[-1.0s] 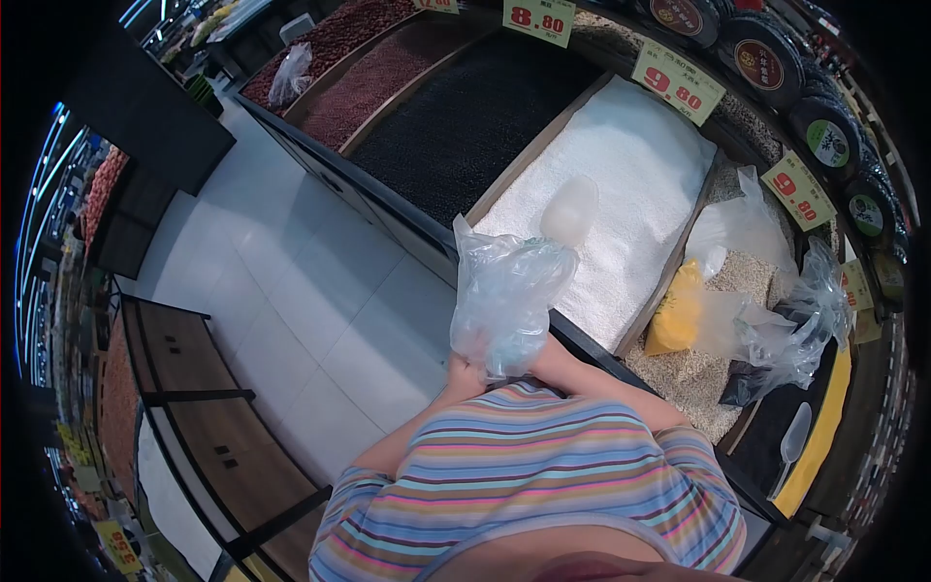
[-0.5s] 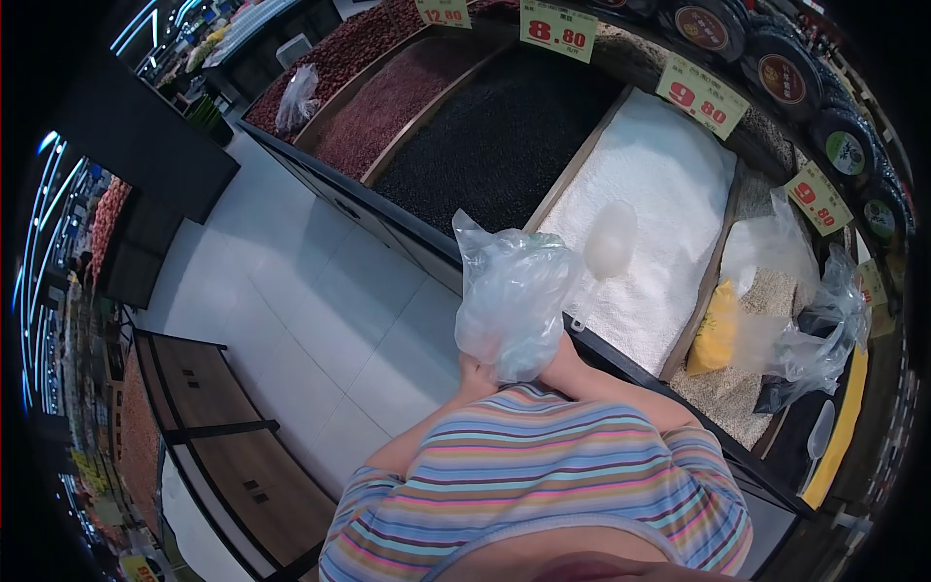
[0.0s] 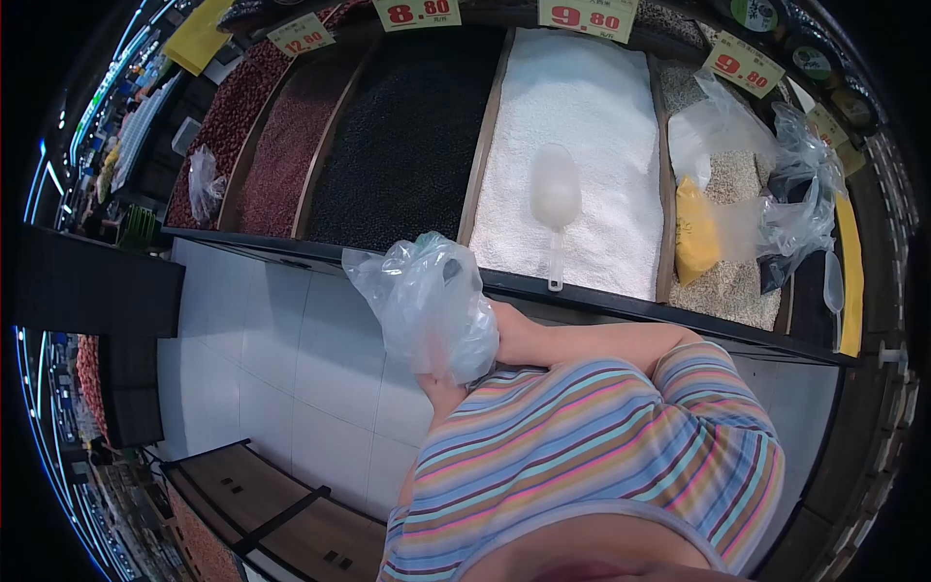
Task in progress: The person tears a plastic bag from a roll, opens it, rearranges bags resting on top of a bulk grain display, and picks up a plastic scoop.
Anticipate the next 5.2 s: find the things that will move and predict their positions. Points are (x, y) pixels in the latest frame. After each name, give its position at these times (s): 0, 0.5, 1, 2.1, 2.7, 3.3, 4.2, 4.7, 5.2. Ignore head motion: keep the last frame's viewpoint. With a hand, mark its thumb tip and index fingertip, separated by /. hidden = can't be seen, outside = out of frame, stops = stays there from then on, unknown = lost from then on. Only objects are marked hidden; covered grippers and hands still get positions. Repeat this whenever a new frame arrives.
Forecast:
clear plastic bag: (432, 306) (403, 328) (408, 333) (448, 332) (462, 332) (472, 336) (520, 314) (461, 316) (406, 333)
translucent plastic scoop: (556, 201) (556, 201) (556, 201) (556, 203) (627, 141) (591, 144) (512, 193) (462, 197) (428, 222)
left hand: (443, 346)/(420, 332) (406, 359)/(416, 336) (437, 348)/(454, 320) (473, 361)/(475, 349) (484, 355)/(479, 344) (501, 362)/(491, 349) (534, 321)/(534, 312) (487, 336)/(484, 318) (424, 360)/(425, 344)
right hand: (465, 351)/(448, 320) (470, 350)/(451, 325) (493, 356)/(466, 338) (547, 281)/(550, 269) (631, 221)/(630, 209) (649, 254)/(639, 220) (565, 332)/(535, 313) (501, 348)/(462, 323) (440, 281)/(418, 260)

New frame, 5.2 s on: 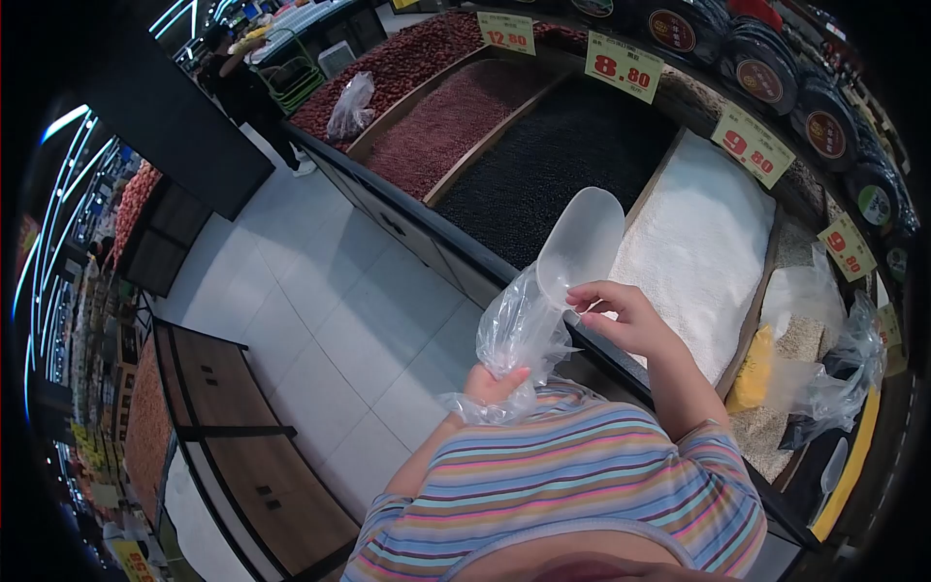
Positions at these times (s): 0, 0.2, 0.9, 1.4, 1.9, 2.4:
clear plastic bag: (516, 340) (501, 342) (458, 334) (399, 350) hidden hidden
translucent plastic scoop: (577, 259) (565, 269) (546, 280) (468, 286) (263, 471) (294, 430)
left hand: (523, 370)/(525, 358) (509, 370)/(512, 358) (472, 374)/(477, 346) (407, 367)/(419, 368) unknown
right hand: (588, 313)/(577, 287) (592, 278)/(590, 251) (485, 346)/(481, 341) (430, 352)/(428, 344) (327, 452)/(321, 458) (358, 417)/(348, 424)

